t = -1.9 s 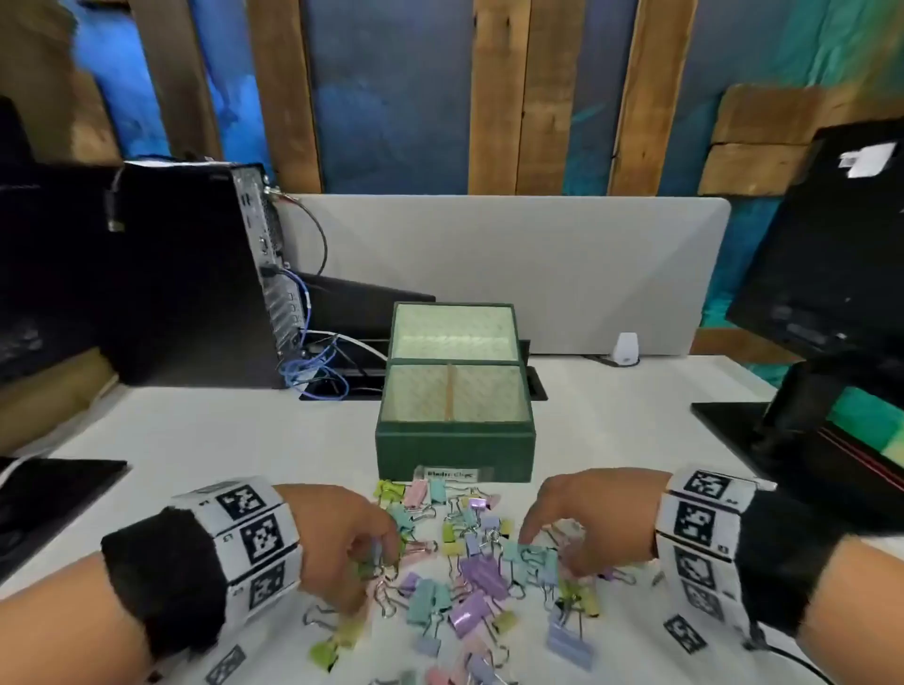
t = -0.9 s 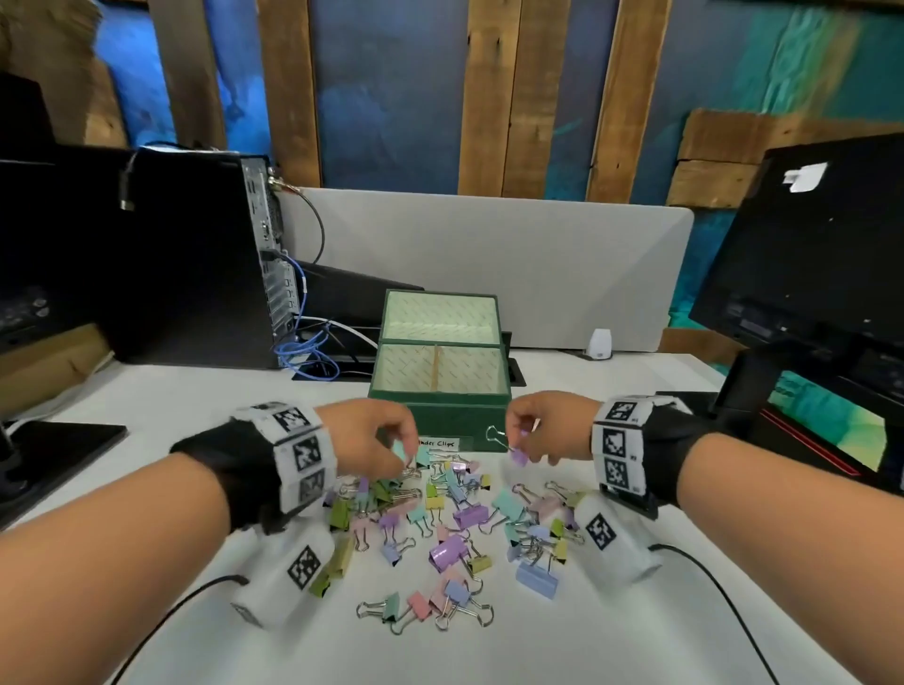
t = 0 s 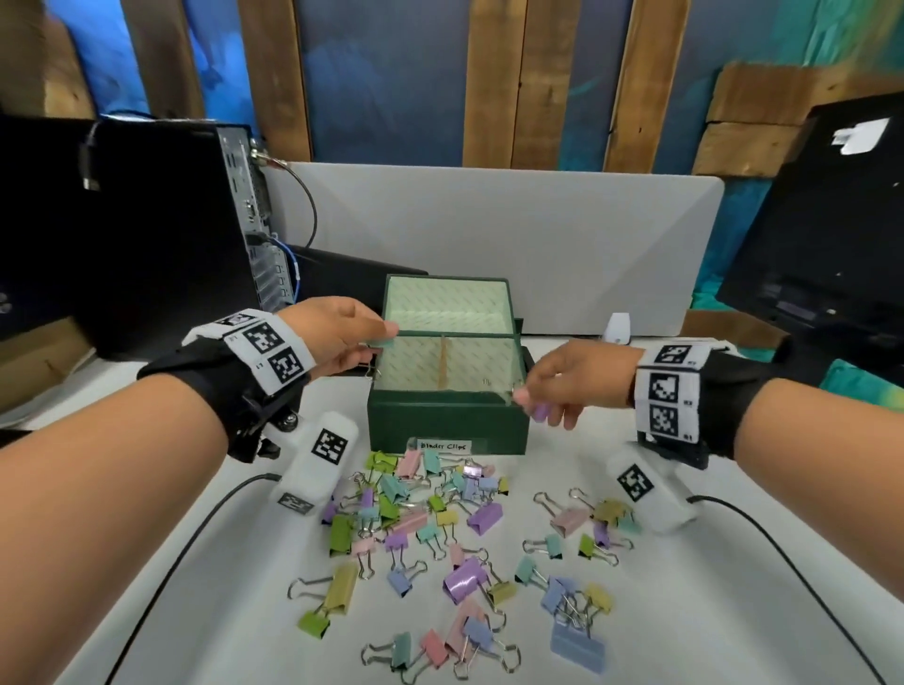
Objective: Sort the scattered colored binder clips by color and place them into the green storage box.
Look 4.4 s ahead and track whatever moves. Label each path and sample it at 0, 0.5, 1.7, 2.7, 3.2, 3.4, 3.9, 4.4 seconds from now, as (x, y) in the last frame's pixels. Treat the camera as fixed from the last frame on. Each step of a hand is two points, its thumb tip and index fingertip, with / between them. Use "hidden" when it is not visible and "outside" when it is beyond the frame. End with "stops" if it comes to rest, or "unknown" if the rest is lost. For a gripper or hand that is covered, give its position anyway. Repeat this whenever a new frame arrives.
small purple binder clip: (540, 411) (428, 348) hidden hidden hidden hidden hidden hidden
teal binder clip: hidden hidden (388, 477) (388, 365) hidden hidden hidden hidden
small teal binder clip: hidden hidden (468, 482) (472, 341) hidden hidden hidden hidden
pink binder clip: (410, 463) (410, 463) (410, 463) (410, 463) (410, 463) (410, 463) (393, 395) (378, 331)
left hand: (395, 328)/(386, 330) (383, 345)/(389, 331) (387, 490)/(411, 479) (394, 374)/(400, 361) (397, 378)/(410, 357) (422, 448)/(434, 429) (411, 490)/(412, 459) (391, 345)/(387, 323)
right hand: (506, 397)/(524, 413) (432, 354)/(416, 345) (471, 503)/(453, 472) (473, 351)/(460, 338) (477, 355)/(458, 356) (469, 416)/(460, 420) (452, 492)/(431, 447) (478, 502)/(448, 488)

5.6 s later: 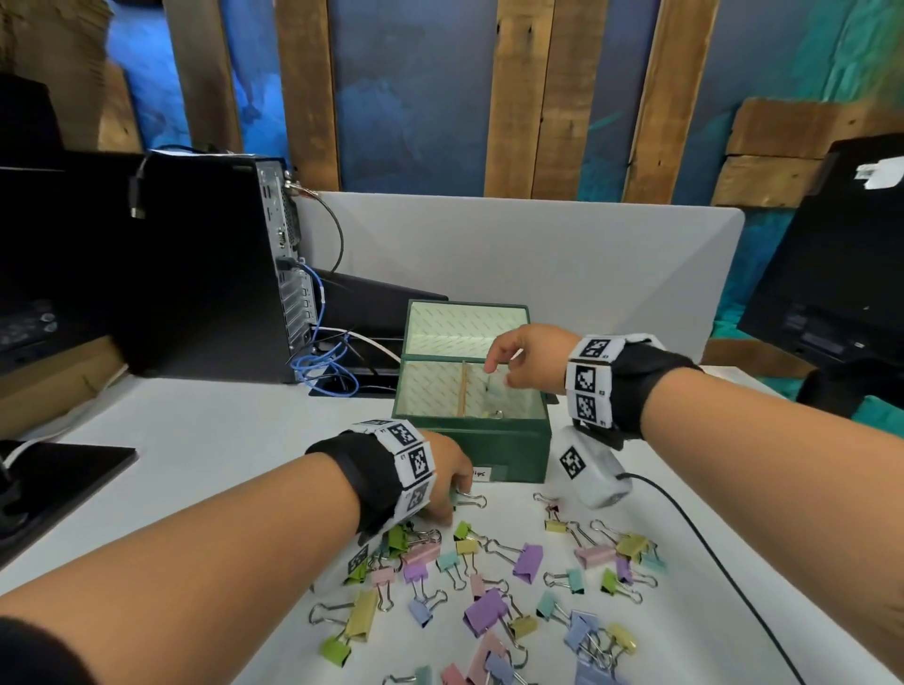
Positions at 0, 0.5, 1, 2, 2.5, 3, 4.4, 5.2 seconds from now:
teal binder clip: (456, 497) (443, 401) hidden hidden hidden hidden hidden hidden
lime green binder clip: (401, 484) (401, 484) (401, 484) (396, 493) (368, 473) (383, 382) hidden hidden
left hand: (454, 517)/(468, 484) (443, 415)/(458, 396) (428, 402)/(433, 364) (388, 506)/(414, 485) (360, 483)/(375, 463) (393, 394)/(396, 375) (404, 563)/(435, 524) (401, 552)/(415, 518)
right hand: (504, 377)/(484, 371) (530, 548)/(514, 534) (521, 545)/(511, 523) (459, 506)/(423, 497) (466, 544)/(421, 510) (481, 525)/(464, 528) (484, 497)/(461, 494) (479, 564)/(455, 548)

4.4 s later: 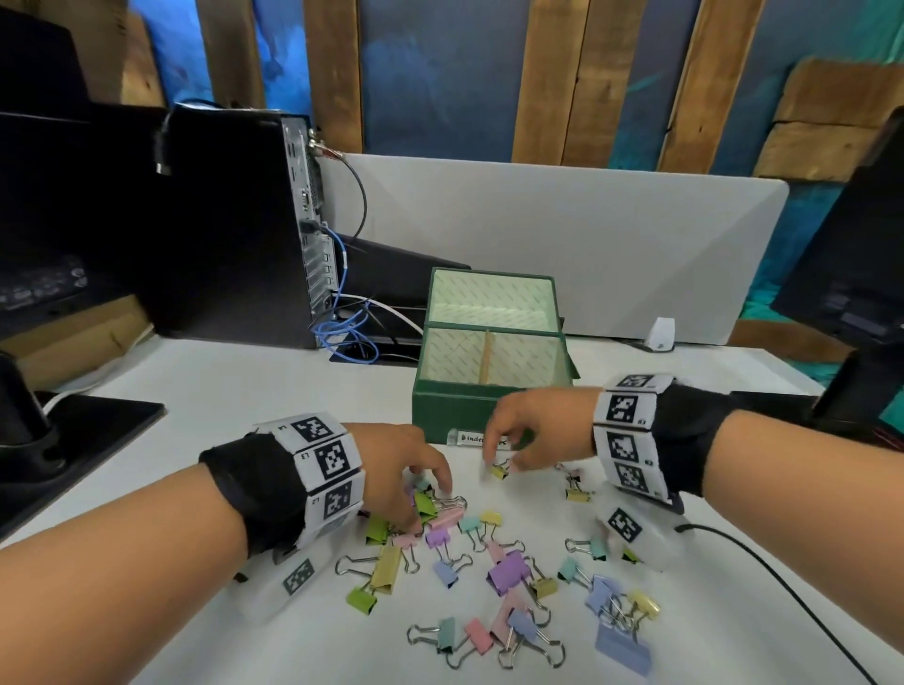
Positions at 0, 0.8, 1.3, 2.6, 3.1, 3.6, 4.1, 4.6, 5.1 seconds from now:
lime green binder clip: (425, 503) (417, 488) (406, 380) hidden hidden hidden hidden hidden hidden
small yellow binder clip: (492, 518) (496, 513) (522, 504) (525, 341) hidden hidden hidden hidden hidden
pink binder clip: (448, 517) (448, 517) (448, 517) (448, 517) (448, 517) (461, 503) (467, 411) (454, 383) (455, 332)
small yellow binder clip: (499, 472) hidden hidden (537, 466) (537, 466) (549, 473) (561, 477) (573, 481) (585, 485)
left hand: (428, 522)/(457, 488) (425, 512)/(439, 480) (420, 399)/(426, 372) (447, 410)/(456, 387) (434, 525)/(480, 503) (450, 519)/(473, 486) (462, 434)/(471, 408) (453, 404)/(458, 383) (457, 349)/(453, 308)
right hand: (508, 464)/(484, 460) (501, 527)/(476, 512) (524, 516)/(507, 501) (516, 341)/(523, 325) (571, 478)/(538, 471) (572, 499)/(527, 470) (573, 491)/(561, 485) (581, 484)/(576, 483) (581, 500)/(565, 481)

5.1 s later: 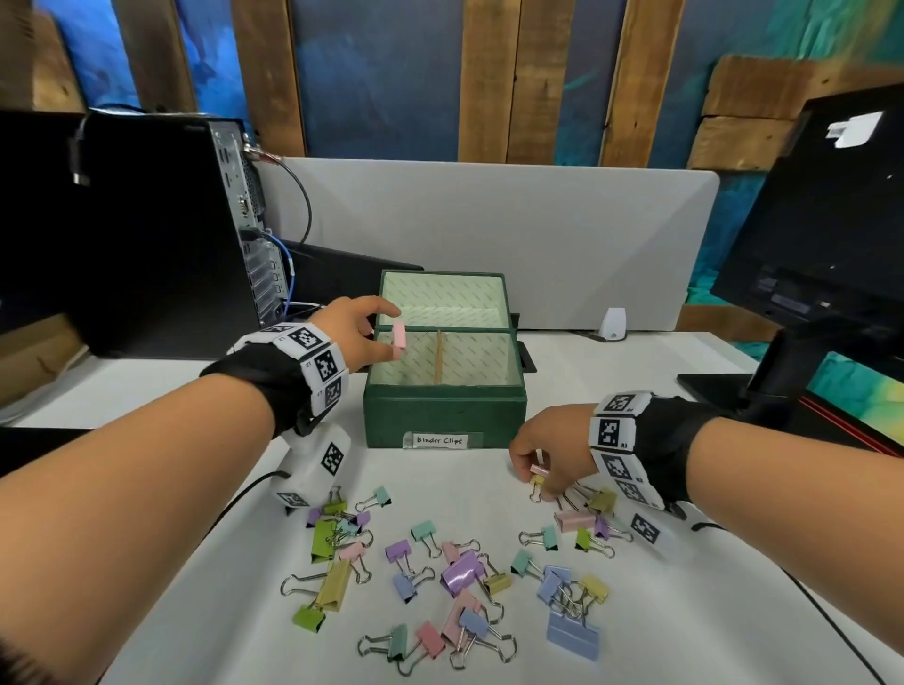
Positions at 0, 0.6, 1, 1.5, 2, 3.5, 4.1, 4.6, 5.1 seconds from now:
small yellow binder clip: (538, 477) (503, 404) (488, 360) hidden hidden hidden hidden hidden hidden
small teal binder clip: (381, 496) (381, 496) (385, 500) (420, 413) (453, 332) hidden hidden hidden hidden
yellow binder clip: (602, 501) (602, 501) (602, 501) (602, 501) (602, 501) (583, 486) (560, 397) (492, 313) (451, 322)
small teal binder clip: (624, 518) (624, 518) (624, 518) (624, 518) hidden hidden hidden (493, 332) hidden
left hand: (405, 351)/(400, 311) (377, 494)/(397, 469) (378, 508)/(404, 495) (386, 492)/(404, 486) (461, 339)/(465, 328) (441, 518)/(474, 492) (433, 557)/(470, 534) (415, 547)/(441, 534) (395, 567)/(446, 534)
right hand: (535, 492)/(520, 474) (503, 411)/(500, 406) (480, 345)/(479, 326) (581, 422)/(557, 417) (605, 522)/(558, 489) (590, 488)/(568, 487) (565, 405)/(541, 394) (488, 321)/(479, 298) (457, 334)/(440, 314)

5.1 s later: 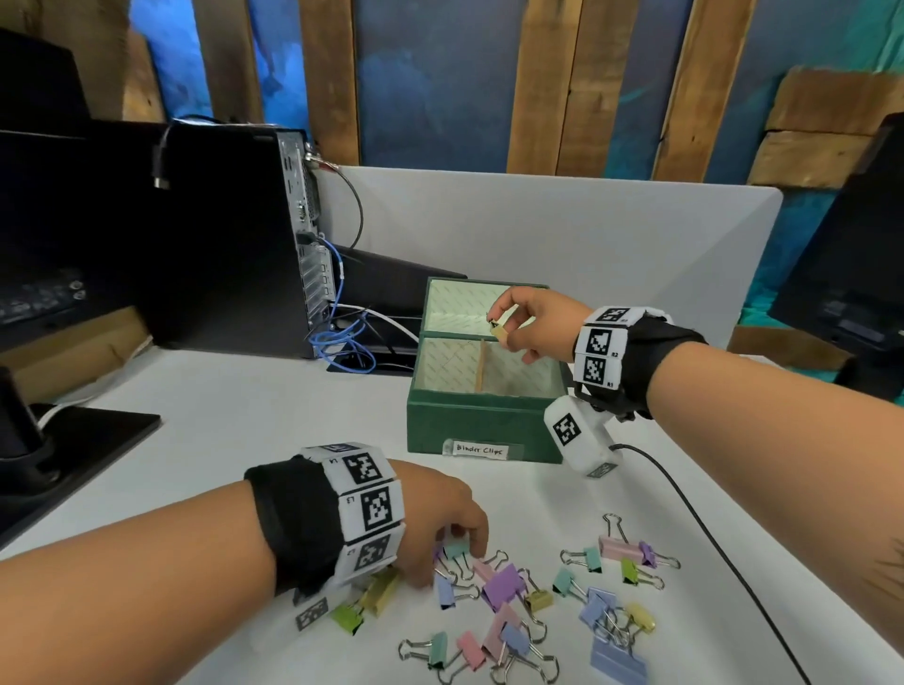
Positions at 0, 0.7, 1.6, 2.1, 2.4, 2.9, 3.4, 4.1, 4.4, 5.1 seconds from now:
small teal binder clip: (455, 545) (447, 544) (490, 349) hidden hidden hidden hidden hidden hidden hidden
pink binder clip: (621, 551) (621, 551) (613, 539) (609, 516) (557, 385) hidden hidden hidden hidden hidden
purple binder clip: (334, 497) (334, 497) (334, 497) (334, 497) (334, 497) (347, 484) (374, 368) hidden hidden hidden
large purple binder clip: (503, 586) (503, 586) (503, 586) (503, 586) (503, 586) (503, 586) (503, 586) (501, 586) (498, 581) (508, 542)
left hand: (435, 574)/(485, 545) (437, 580)/(462, 551) (498, 364)/(502, 347) (476, 397)/(480, 386) (370, 476)/(386, 446) (336, 501)/(359, 476) (389, 382)/(398, 361) (409, 376)/(409, 358) (388, 527)/(406, 495) (390, 553)/(414, 509)
right hand: (504, 344)/(487, 323) (533, 378)/(515, 375) (629, 555)/(591, 526) (617, 534)/(594, 499) (557, 407)/(555, 377) (450, 360)/(450, 324) (519, 531)/(490, 514) (508, 592)/(469, 577) (501, 588)/(470, 572) (507, 561)/(501, 545)

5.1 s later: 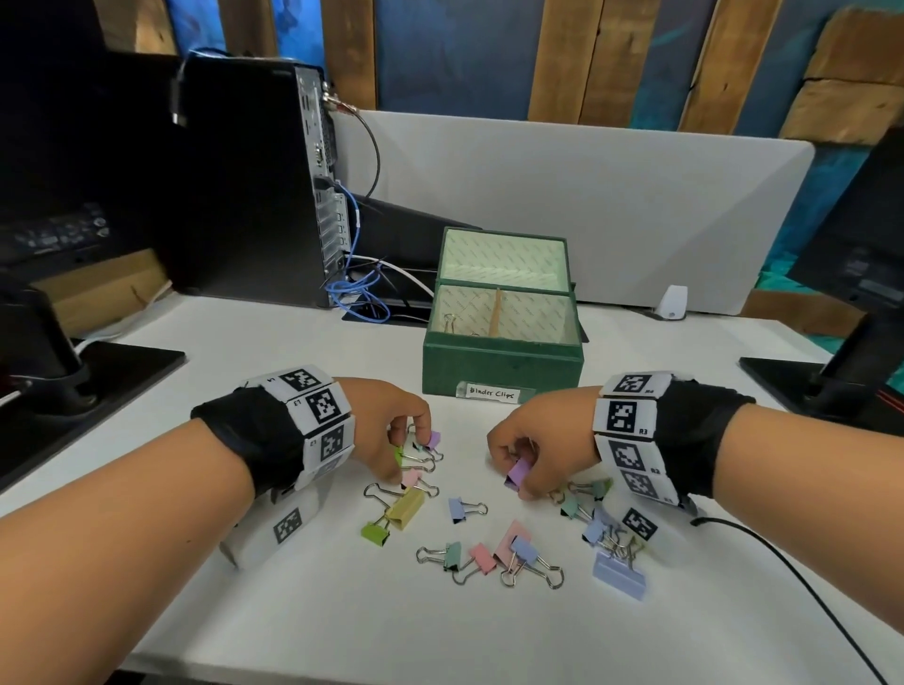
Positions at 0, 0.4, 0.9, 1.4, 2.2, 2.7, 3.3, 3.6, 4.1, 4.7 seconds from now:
large purple binder clip: (518, 472) (489, 285) hidden hidden hidden hidden hidden hidden hidden hidden
lime green binder clip: (401, 455) (404, 440) (411, 388) (455, 321) hidden hidden hidden hidden hidden hidden
large yellow binder clip: (405, 507) (405, 507) (405, 507) (405, 507) (417, 506) (448, 454) (438, 423) (428, 356) (458, 295) hidden
large pink binder clip: (513, 544) (513, 544) (513, 544) (513, 544) (508, 534) (504, 502) (503, 492) (503, 368) (466, 323) (472, 331)
left hand: (407, 478)/(430, 442) (411, 459)/(430, 436) (421, 408)/(438, 384) (470, 310)/(468, 279) (411, 533)/(438, 494) (449, 483)/(458, 448) (438, 452)/(448, 421) (435, 385)/(433, 352) (464, 312)/(460, 281) (435, 489)/(430, 414)
right hand: (517, 488)/(512, 474) (480, 300)/(478, 284) (493, 340)/(479, 323) (520, 434)/(494, 426) (488, 564)/(491, 521) (489, 528)/(484, 499) (493, 509)/(486, 489) (495, 380)/(480, 364) (484, 304)/(479, 288) (570, 527)/(521, 451)

